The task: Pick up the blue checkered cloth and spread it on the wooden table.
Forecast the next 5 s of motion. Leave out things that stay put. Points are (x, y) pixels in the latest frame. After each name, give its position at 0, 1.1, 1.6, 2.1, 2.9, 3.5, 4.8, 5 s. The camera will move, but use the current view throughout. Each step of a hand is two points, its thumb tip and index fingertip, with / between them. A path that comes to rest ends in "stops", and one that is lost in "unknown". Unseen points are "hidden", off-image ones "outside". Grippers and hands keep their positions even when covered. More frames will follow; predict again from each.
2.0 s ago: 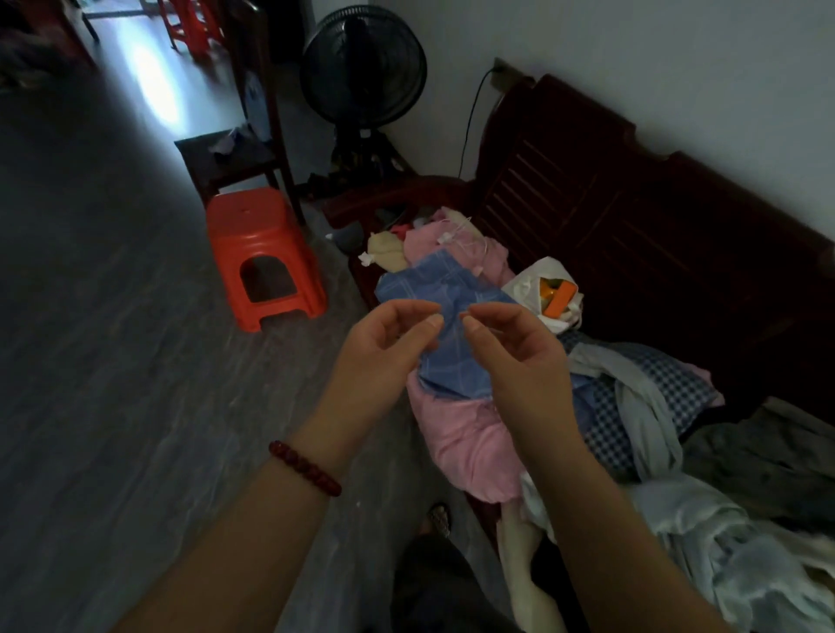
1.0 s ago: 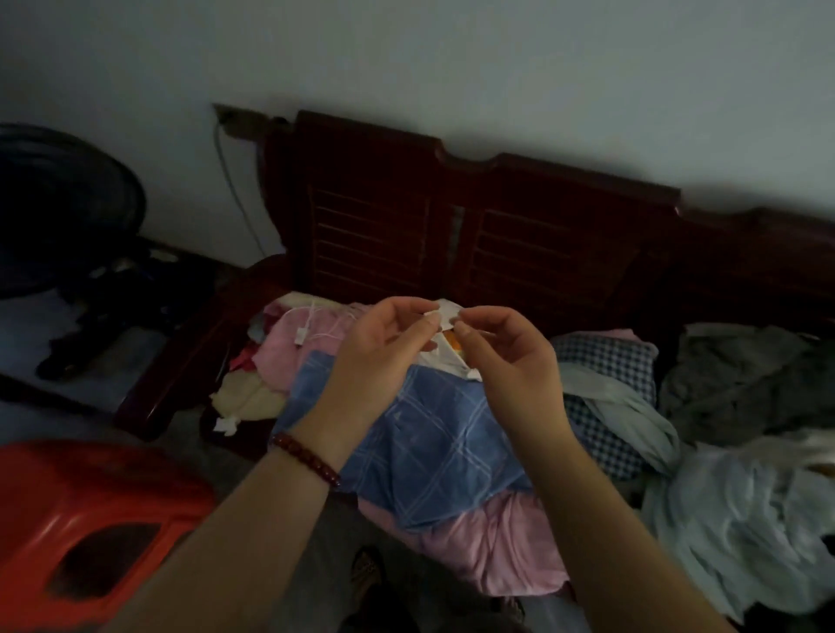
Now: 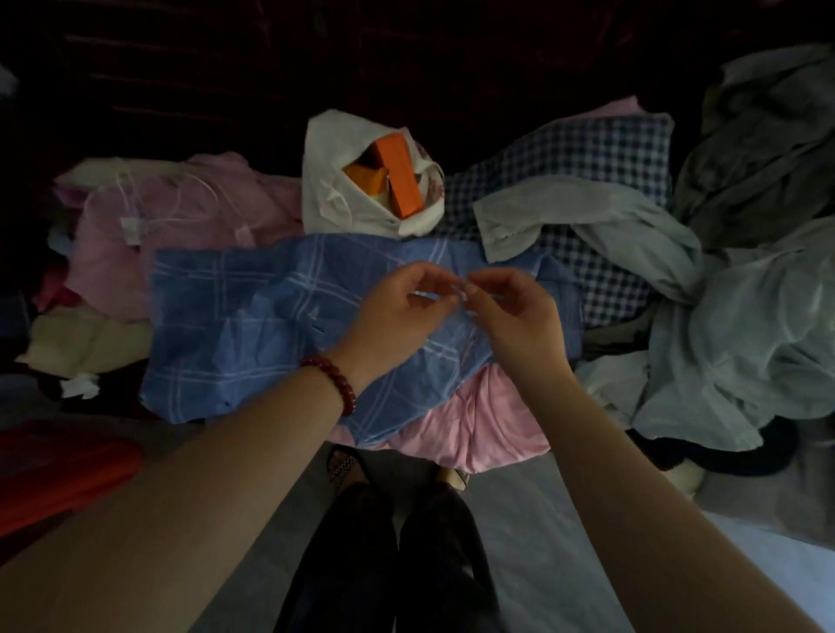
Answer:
blue checkered cloth: (339, 324) (368, 318) (361, 320) (363, 319) (355, 323) (355, 323) (350, 323) (344, 329)
left hand: (458, 291)/(461, 283) (458, 352)/(441, 323) (416, 328)/(420, 327) (444, 348)/(437, 332) (349, 355)/(351, 344) (174, 404)/(180, 390) (209, 397)/(227, 380) (194, 391)/(208, 382)
right hand: (466, 283)/(469, 278) (452, 327)/(454, 331) (452, 328)/(444, 323) (451, 339)/(443, 343) (368, 362)/(363, 362) (208, 398)/(196, 399) (244, 413)/(253, 397) (239, 408)/(247, 390)

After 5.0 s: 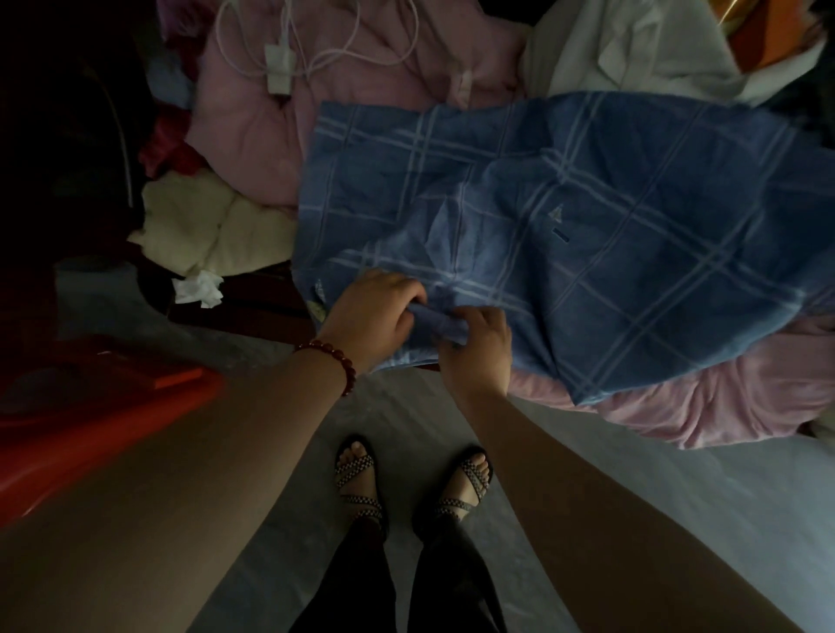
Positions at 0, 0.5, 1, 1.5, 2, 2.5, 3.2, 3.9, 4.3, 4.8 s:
blue checkered cloth: (574, 245) (616, 232) (644, 234) (640, 241) (635, 240) (659, 240) (755, 294) outside outside outside
left hand: (404, 306)/(419, 295) (437, 304)/(430, 232) (508, 274)/(494, 274) (552, 269)/(545, 254) (473, 346)/(504, 257) (567, 196)/(565, 186) outside unknown
right hand: (444, 337)/(450, 314) (582, 252)/(560, 263) (639, 281)/(647, 249) (473, 384)/(542, 274) (623, 285)/(624, 279) (628, 321)/(683, 242) outside unknown

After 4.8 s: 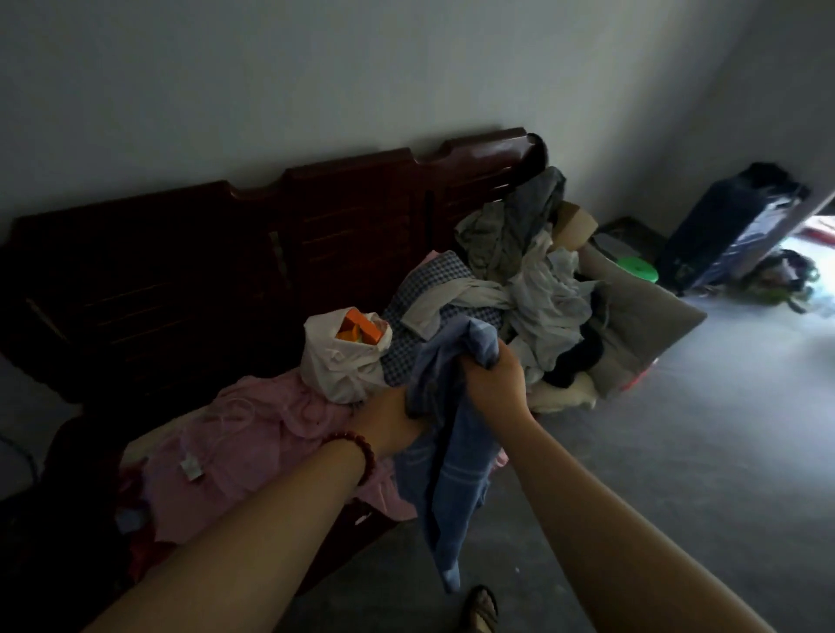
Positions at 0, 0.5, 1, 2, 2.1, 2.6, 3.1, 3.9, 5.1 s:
blue checkered cloth: (450, 437) (559, 493) (710, 546) outside outside outside outside outside outside
left hand: (426, 412)/(424, 415) (522, 377)/(527, 388) (756, 447)/(752, 446) outside outside outside outside outside outside
right hand: (465, 352)/(464, 351) (617, 409)/(619, 415) (786, 503)/(806, 514) outside outside outside outside outside outside

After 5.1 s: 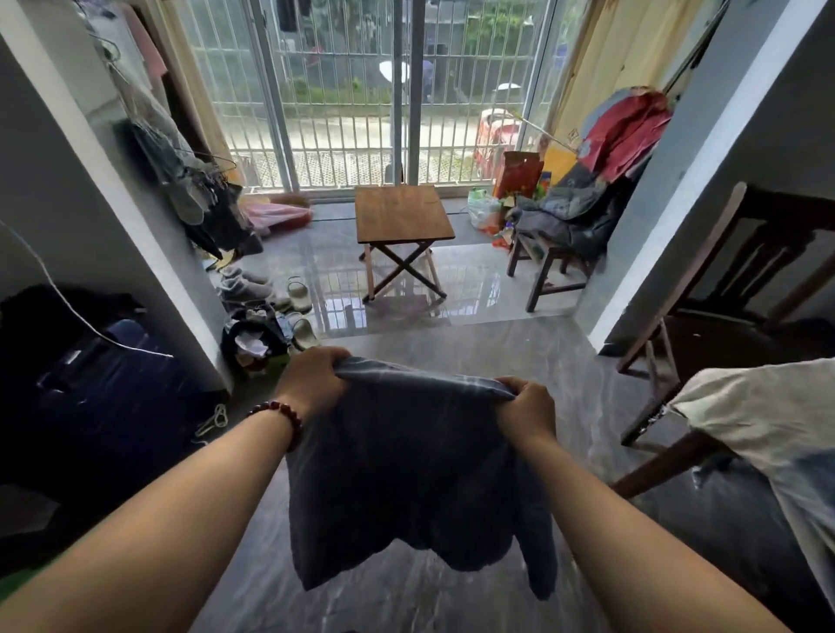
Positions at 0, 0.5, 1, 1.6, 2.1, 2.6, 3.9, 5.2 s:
blue checkered cloth: (417, 463) (395, 330) (371, 250) (351, 194) (360, 169) (366, 137) (391, 114) (387, 137)
left hand: (346, 373)/(357, 372) (350, 266)/(360, 266) (337, 210)/(346, 208) (321, 157)/(316, 155) (324, 137)/(330, 137) (337, 114)/(340, 108) (363, 81)/(369, 80) (352, 122)/(358, 124)
right hand: (500, 400)/(484, 385) (458, 283)/(447, 276) (428, 227)/(417, 225) (392, 159)/(384, 161) (395, 135)/(389, 139) (403, 117)/(397, 119) (425, 88)/(418, 86) (415, 126)/(414, 131)

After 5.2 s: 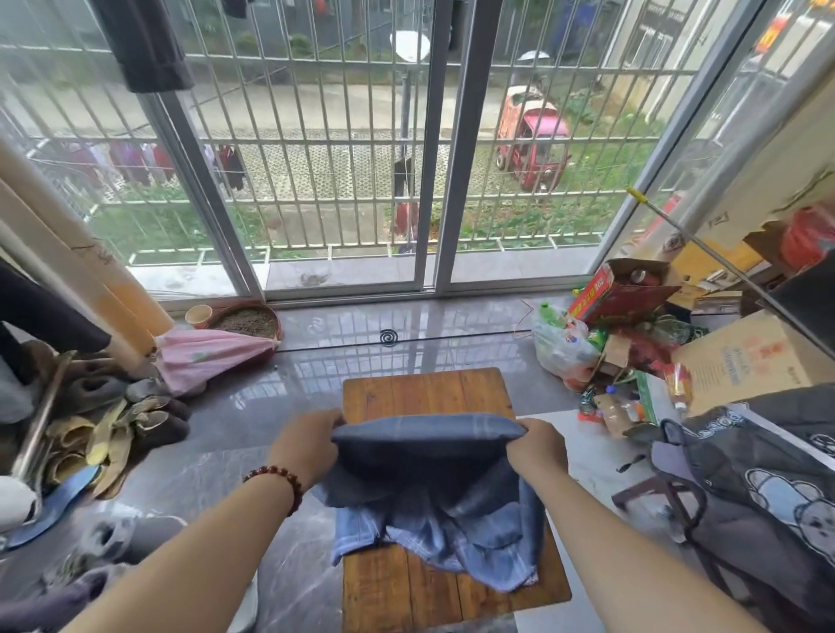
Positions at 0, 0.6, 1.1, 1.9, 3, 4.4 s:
blue checkered cloth: (433, 493) (418, 503) (402, 497) (427, 461) (439, 432) (455, 324)
left hand: (321, 439)/(343, 425) (315, 462)/(336, 452) (306, 447)/(319, 442) (334, 395)/(346, 381) (349, 367)/(356, 358) (365, 304)/(372, 299)
right hand: (518, 433)/(508, 429) (503, 467)/(503, 463) (484, 490)/(476, 503) (498, 412)/(492, 399) (494, 358)/(488, 353) (521, 298)/(518, 288)

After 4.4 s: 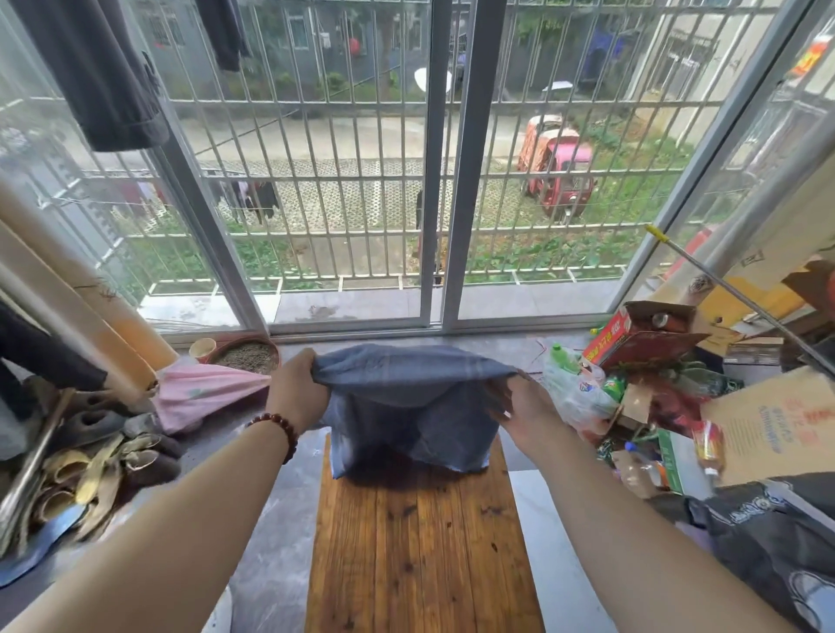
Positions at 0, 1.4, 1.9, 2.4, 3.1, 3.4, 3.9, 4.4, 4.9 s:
blue checkered cloth: (412, 407) (408, 457) (407, 374) (411, 315) (415, 326) (415, 318) (419, 260) (421, 362) (412, 433)
left hand: (311, 381)/(317, 377) (328, 439)/(349, 423) (340, 354)/(357, 327) (338, 275)/(363, 242) (338, 275)/(369, 249) (344, 266)/(370, 242) (352, 222)/(377, 193) (316, 365)/(338, 349) (298, 434)/(323, 425)
right hand: (493, 377)/(489, 367) (454, 423)/(456, 412) (468, 341)/(465, 324) (478, 248)/(473, 233) (478, 268)/(476, 254) (473, 258)/(470, 244) (484, 207)/(479, 196) (517, 349)/(518, 333) (530, 418)/(527, 413)

